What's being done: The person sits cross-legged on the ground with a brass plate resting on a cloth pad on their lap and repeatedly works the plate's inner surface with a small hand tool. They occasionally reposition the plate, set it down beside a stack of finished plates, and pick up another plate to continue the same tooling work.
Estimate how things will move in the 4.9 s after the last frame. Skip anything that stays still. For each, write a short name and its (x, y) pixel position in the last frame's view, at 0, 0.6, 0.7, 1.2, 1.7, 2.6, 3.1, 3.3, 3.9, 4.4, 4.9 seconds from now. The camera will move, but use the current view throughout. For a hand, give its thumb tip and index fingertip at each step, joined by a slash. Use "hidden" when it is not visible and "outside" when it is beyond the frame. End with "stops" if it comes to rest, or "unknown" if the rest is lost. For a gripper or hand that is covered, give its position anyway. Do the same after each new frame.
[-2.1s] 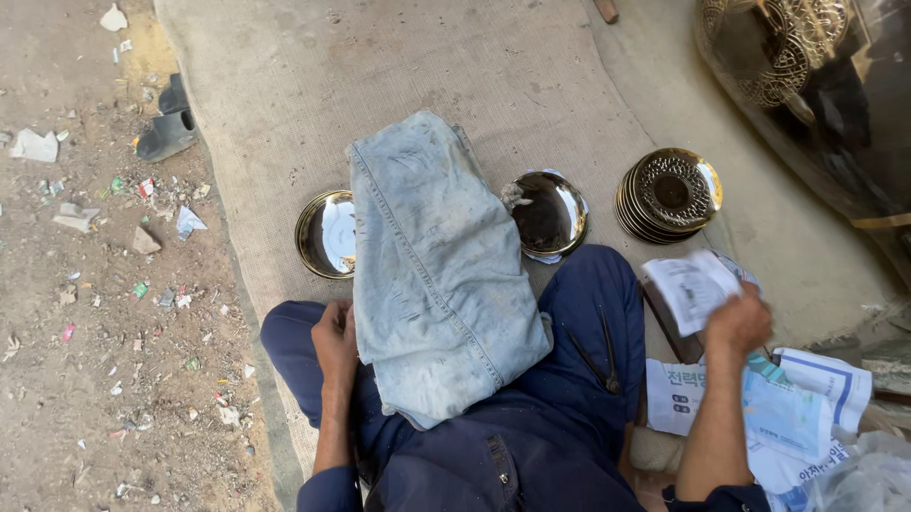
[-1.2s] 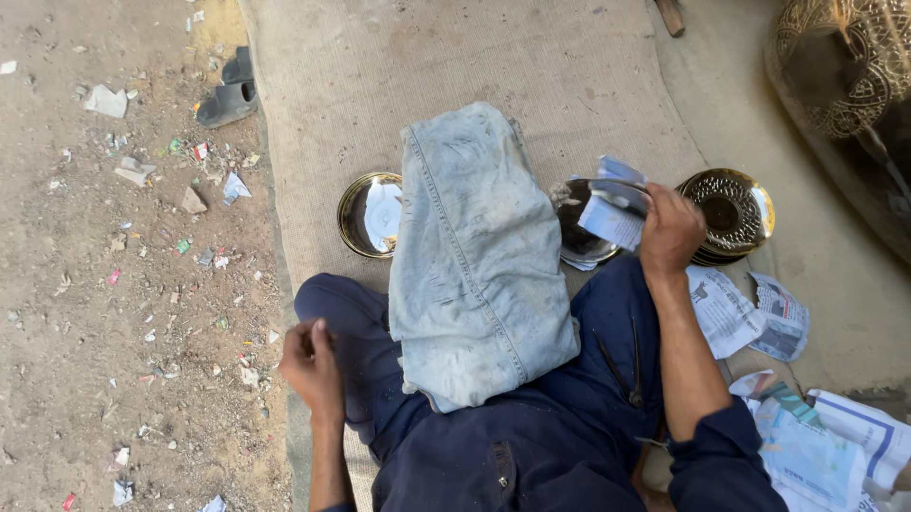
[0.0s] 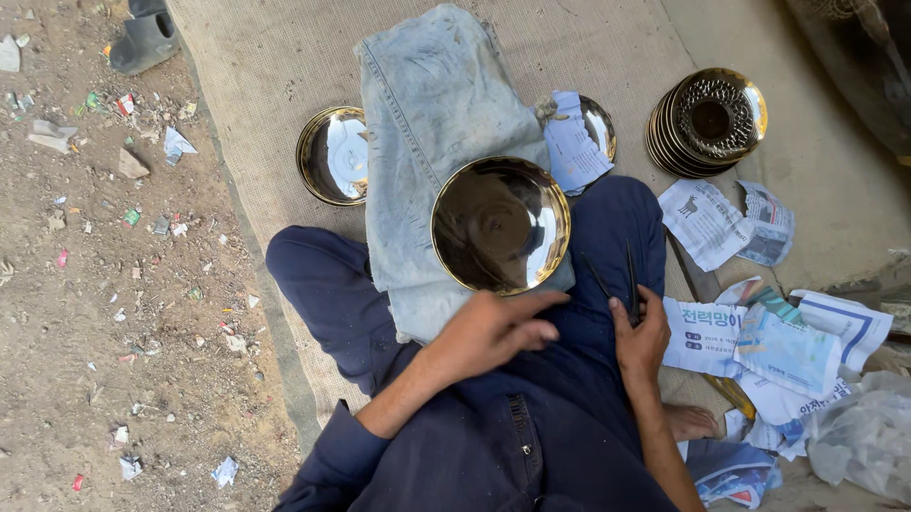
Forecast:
metal divider compass: (622, 292) (630, 230) (588, 232) (536, 234) (537, 234) (520, 218) (508, 215) (479, 224) (458, 226) (483, 202) (496, 212)
left hand: (544, 329)/(553, 293) (510, 238)/(455, 170) stops
right hand: (616, 302)/(641, 291) (608, 250)/(650, 197) (577, 256)/(606, 198) (532, 258)/(541, 194) (529, 259)/(541, 194) (525, 234)/(523, 166) (523, 242)/(522, 177) (515, 248)/(505, 222) (490, 245)/(492, 229) (489, 218)/(473, 149) (464, 233)/(449, 147)

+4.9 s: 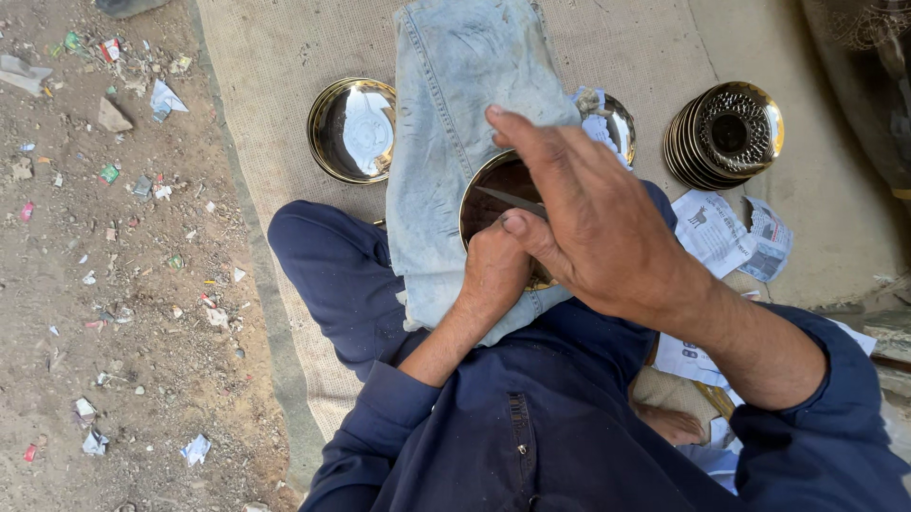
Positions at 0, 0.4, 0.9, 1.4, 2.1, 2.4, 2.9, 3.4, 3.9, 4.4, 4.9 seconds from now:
metal divider compass: (518, 203) (527, 207) (509, 205) (497, 187) (537, 214) (520, 189) (539, 215) stops
left hand: (527, 242)/(533, 233) (529, 242)/(538, 222) (529, 241)/(532, 236) (460, 210)/(452, 204) (471, 243)/(461, 261) (485, 174)/(469, 182) (471, 228)/(458, 245) (470, 231)/(460, 248) (484, 178)/(468, 189) (481, 184)/(466, 195) (470, 236)/(463, 254)
right hand: (514, 223)/(515, 126) (548, 186)/(553, 32) (513, 227)/(497, 169) (547, 205)/(495, 182) (549, 215)/(516, 159) (541, 206)/(498, 171) (549, 219)/(516, 160) (554, 228)/(529, 159) (548, 226)/(522, 161) (548, 223)/(516, 164) (552, 231)/(527, 164)

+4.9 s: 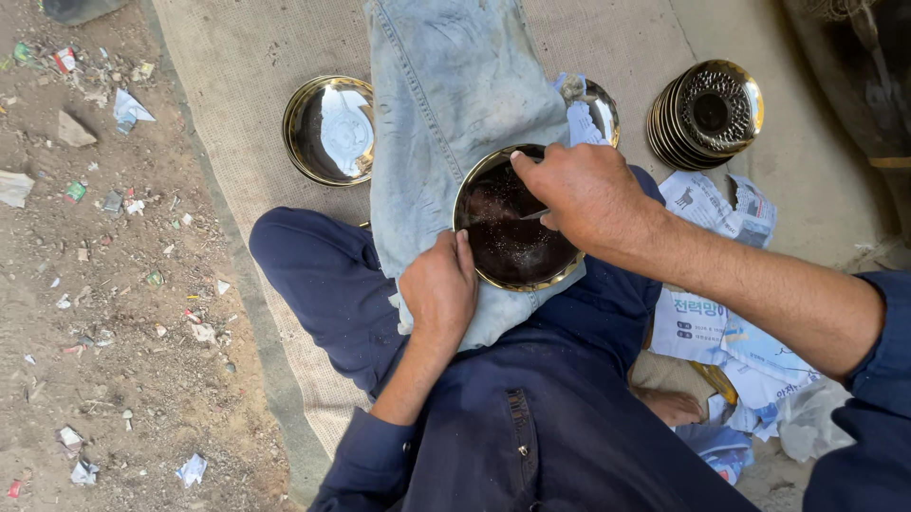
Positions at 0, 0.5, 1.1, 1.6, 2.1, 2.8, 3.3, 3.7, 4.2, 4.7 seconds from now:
dark brass plate with gold rim: (520, 218) (522, 218) (523, 219) (522, 219) (526, 218) (283, 130) (330, 129) stops
metal divider compass: (538, 212) (539, 212) (539, 213) (536, 215) (555, 221) (645, 237) (608, 285) (618, 296) stops
torn printed paper with colored strip: (581, 115) (581, 115) (581, 115) (581, 115) (581, 115) (581, 115) (581, 115) (581, 123) (757, 201) (786, 285)
left hand: (462, 234)/(456, 253) (462, 214)/(450, 235) (469, 186)/(454, 201) (481, 159)/(464, 172) (467, 234)/(458, 260) (278, 185)/(304, 206) (326, 149)/(323, 180) (337, 190)/(322, 210) (352, 212)/(339, 225) (355, 212)/(345, 223)
right hand: (547, 224)/(517, 155) (548, 224)/(521, 156) (546, 222)/(519, 157) (545, 221)/(524, 158) (559, 229)/(561, 156) (656, 234)/(639, 232) (599, 296)/(631, 278) (562, 177)/(574, 150) (756, 221)/(764, 222) (698, 145)/(712, 143)

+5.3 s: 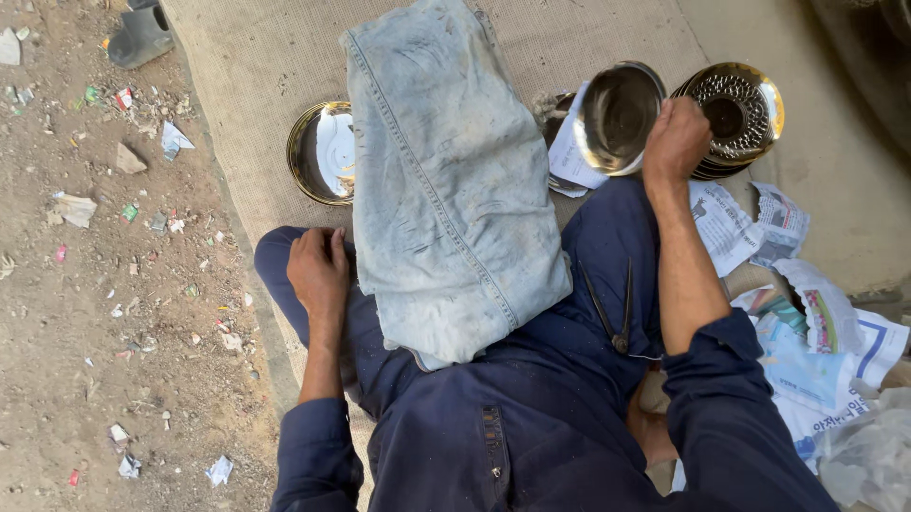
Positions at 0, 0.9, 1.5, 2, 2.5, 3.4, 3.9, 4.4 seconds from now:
dark brass plate with gold rim: (621, 118) (471, 230) (476, 230) (476, 230) (476, 230) (478, 231) (489, 228) (492, 230)
metal divider compass: (612, 313) (612, 313) (612, 313) (612, 313) (612, 313) (656, 259) (493, 240) (490, 241)
newspaper scrap with red photo: (572, 149) (572, 149) (572, 149) (650, 126) (834, 364) (768, 355) stops
left hand: (340, 229)/(331, 238) (399, 243)/(364, 216) (329, 281)/(281, 268) (326, 280)/(277, 268) (326, 278)/(274, 267) (436, 246)/(400, 206) (472, 241)/(395, 181) (476, 240)/(400, 182)
right hand: (667, 85)/(671, 101) (600, 215)/(609, 201) (628, 133)/(652, 123) (715, 152)/(726, 135) (894, 386)/(895, 384) (637, 274)/(671, 255) (495, 264)/(498, 194) (493, 266)/(499, 196)

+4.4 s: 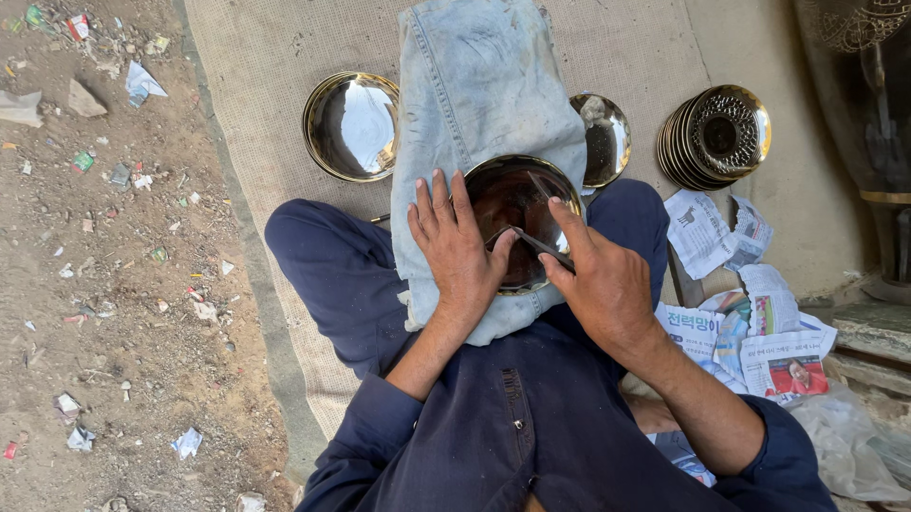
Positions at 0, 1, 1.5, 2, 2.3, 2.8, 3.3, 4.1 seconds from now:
metal divider compass: (549, 242) (539, 220) (515, 213) (475, 211) (475, 209) (518, 221) (528, 225) (478, 201)
left hand: (513, 235)/(454, 174) (509, 232)/(458, 176) (504, 242)/(438, 187) (496, 251)/(447, 212) (496, 252)/(447, 213) (507, 237)/(442, 187) (516, 233)/(446, 182) (506, 247)/(438, 201)
right hand: (540, 262)/(557, 200) (537, 236)/(550, 169) (537, 250)/(536, 197) (505, 236)/(513, 225) (508, 234)/(512, 226) (527, 248)/(515, 189) (537, 257)/(530, 194) (506, 218)/(512, 212)

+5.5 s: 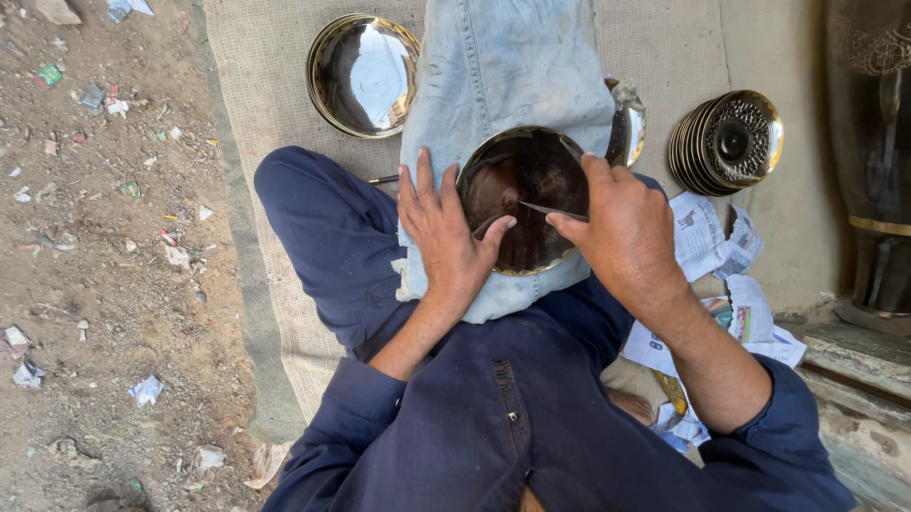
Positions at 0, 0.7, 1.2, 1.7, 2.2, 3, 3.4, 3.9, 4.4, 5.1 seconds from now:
metal divider compass: (552, 210) (556, 211) (554, 213) (536, 192) (528, 162) (529, 186) (505, 171) (517, 158) (529, 198) (536, 200)
left hand: (511, 223)/(453, 168) (525, 212)/(463, 147) unknown
right hand: (551, 222)/(590, 158) (544, 236)/(572, 168) (546, 239)/(572, 175) (553, 219)/(547, 139) (530, 206)/(541, 109) (531, 198)/(525, 136) (560, 197)/(503, 164) (546, 187)/(500, 150) (541, 205)/(507, 143) (545, 208)/(527, 135)

